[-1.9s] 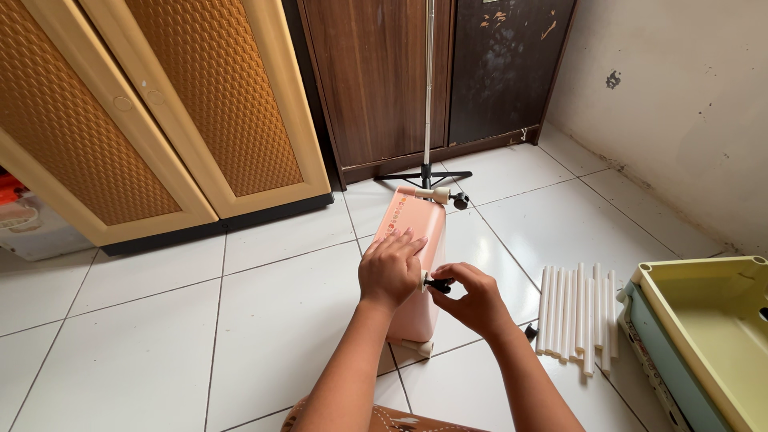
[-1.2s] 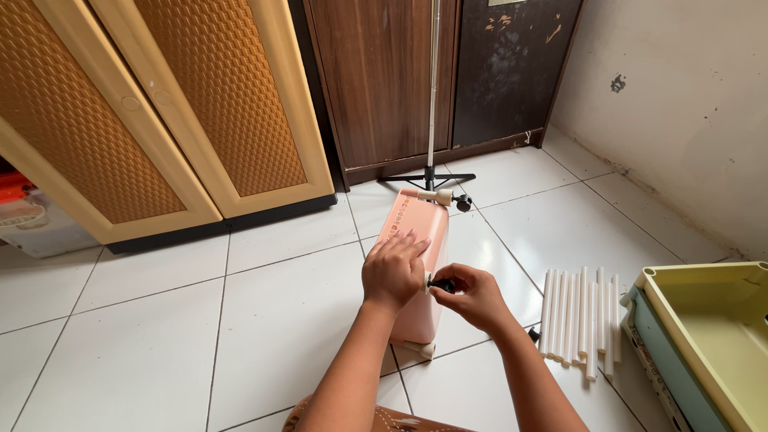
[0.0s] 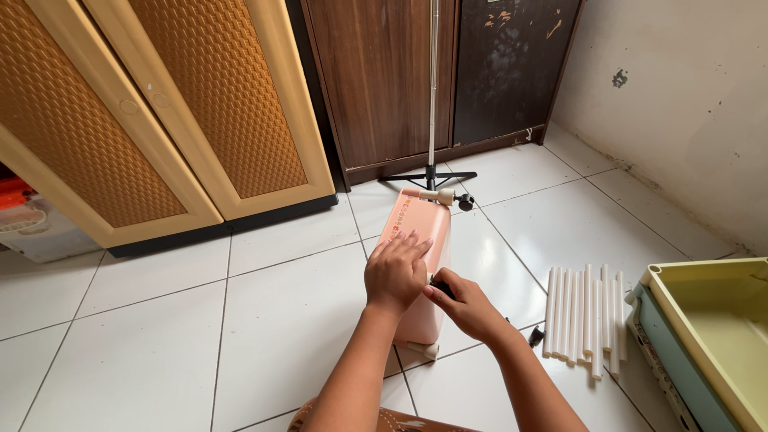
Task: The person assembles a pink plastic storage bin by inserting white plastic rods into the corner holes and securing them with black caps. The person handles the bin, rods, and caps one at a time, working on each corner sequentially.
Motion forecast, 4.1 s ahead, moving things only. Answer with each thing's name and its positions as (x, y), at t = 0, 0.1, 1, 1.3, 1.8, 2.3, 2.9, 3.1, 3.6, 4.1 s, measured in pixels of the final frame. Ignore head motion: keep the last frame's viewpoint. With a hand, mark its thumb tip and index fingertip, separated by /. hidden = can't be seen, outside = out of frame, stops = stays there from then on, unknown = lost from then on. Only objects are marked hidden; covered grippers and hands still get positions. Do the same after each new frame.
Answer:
pink plastic storage bin: (419, 252) (419, 252) (387, 276) (408, 277) (416, 277) (435, 264) (442, 268) (435, 274) (415, 292) (397, 290)
white leg with black caster wheel: (436, 283) (436, 284) (539, 223) (450, 269) (468, 275) (547, 309) (524, 324) (510, 324) hidden hidden
white leg with black caster wheel: (445, 197) (445, 197) (357, 199) (370, 212) (381, 212) (441, 188) (481, 208) (481, 216) (475, 249) (475, 257)
left hand: (413, 257)/(429, 242) (413, 256)/(429, 242) (343, 272)/(353, 245) (363, 281)/(370, 255) (374, 282)/(385, 261) (393, 251)/(404, 223) (414, 236)/(422, 219) (406, 240)/(421, 219) (422, 233)/(421, 217) (475, 233)/(461, 220)
right hand: (424, 287)/(436, 295) (424, 287)/(437, 295) (548, 238)/(546, 244) (461, 277)/(457, 286) (476, 280)/(474, 293) (538, 316)/(550, 327) (505, 336)/(528, 342) (507, 328)/(534, 332) (480, 253)/(485, 243) (472, 258)/(485, 266)

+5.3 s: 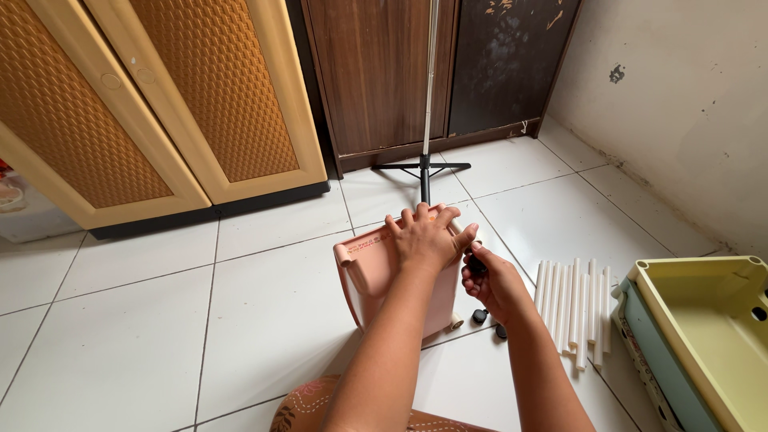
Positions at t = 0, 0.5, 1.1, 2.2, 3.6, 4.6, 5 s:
pink plastic storage bin: (386, 276) (387, 274) (388, 275) (388, 276) (388, 275) (384, 295) (344, 293)
white leg with black caster wheel: (469, 250) (467, 245) (470, 250) (471, 247) (464, 237) (453, 255) (484, 281)
left hand: (480, 228)/(455, 216) (480, 228)/(456, 216) (479, 227)/(457, 216) (475, 227)/(457, 218) (442, 217)/(449, 207) (430, 224)/(425, 234) (374, 220)/(377, 232)
right hand: (475, 244)/(467, 260) (469, 248)/(465, 264) (474, 243)/(466, 259) (470, 253)/(470, 265) (466, 234)/(479, 253) (451, 249)/(469, 287) (486, 264)/(477, 291)

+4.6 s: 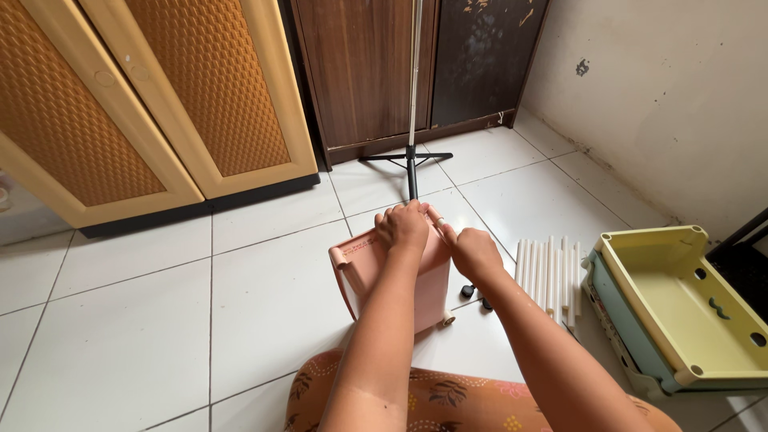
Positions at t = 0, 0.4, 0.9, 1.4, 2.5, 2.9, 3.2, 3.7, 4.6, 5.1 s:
pink plastic storage bin: (384, 271) (347, 271) (348, 260) (355, 250) (359, 266) stops
white leg with black caster wheel: (445, 232) (473, 254) (445, 239) (467, 244) (438, 282) (437, 279) (433, 281) stops
left hand: (423, 205)/(418, 215) (371, 203)/(373, 215) (380, 198)/(373, 206) (392, 264)/(397, 252) (448, 281)/(442, 277) (445, 279)/(442, 274) (440, 277)/(441, 274) (445, 279)/(437, 271) (437, 276)/(444, 284) (436, 275)/(442, 283)
right hand: (444, 225)/(460, 260) (474, 239)/(467, 263) (450, 217)/(436, 251) (465, 246)/(459, 250) (440, 297)/(454, 294) (441, 294)/(451, 292) (441, 294)/(451, 286) (439, 296)/(448, 285) (436, 295)/(443, 280) (434, 295)/(441, 279)

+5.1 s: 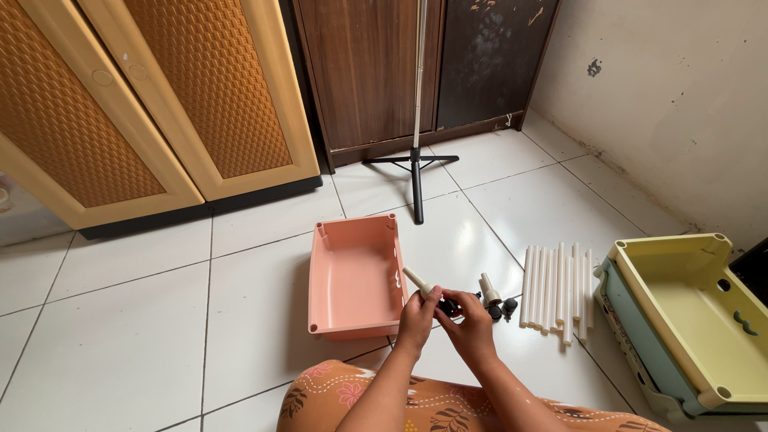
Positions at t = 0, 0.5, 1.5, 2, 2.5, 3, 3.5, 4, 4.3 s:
white leg with black caster wheel: (428, 290) (428, 289) (437, 291) (439, 300) stops
left hand: (437, 288)/(443, 295) (439, 289)/(439, 297) (444, 300)/(433, 281) (447, 308)/(439, 286) (448, 306)/(443, 292) stops
right hand: (434, 309)/(442, 292) (438, 306)/(447, 290) (456, 289)/(457, 277) (449, 293)/(455, 278) (446, 295)/(453, 282) stops

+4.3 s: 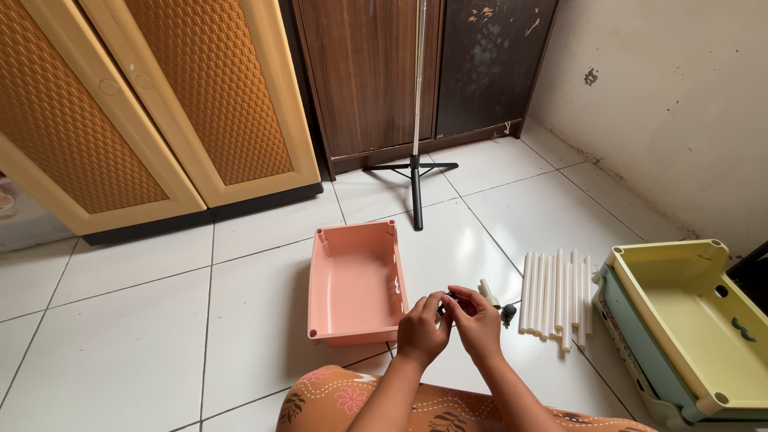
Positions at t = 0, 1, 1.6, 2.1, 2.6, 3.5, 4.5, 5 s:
white leg with black caster wheel: (443, 305) (440, 282) (432, 284) (428, 287) stops
left hand: (451, 309)/(444, 295) (435, 297)/(403, 273) (437, 296)/(433, 283) (435, 294)/(435, 292) (431, 293)/(433, 295) (425, 289)/(425, 288) (431, 291)/(433, 292) (431, 291)/(432, 294)
right hand: (446, 299)/(449, 289) (465, 289)/(467, 286) (454, 292)/(442, 295) (444, 297)/(436, 298) (440, 301)/(435, 299) (448, 297)/(450, 294) (440, 302)/(441, 296) (438, 303)/(437, 297)

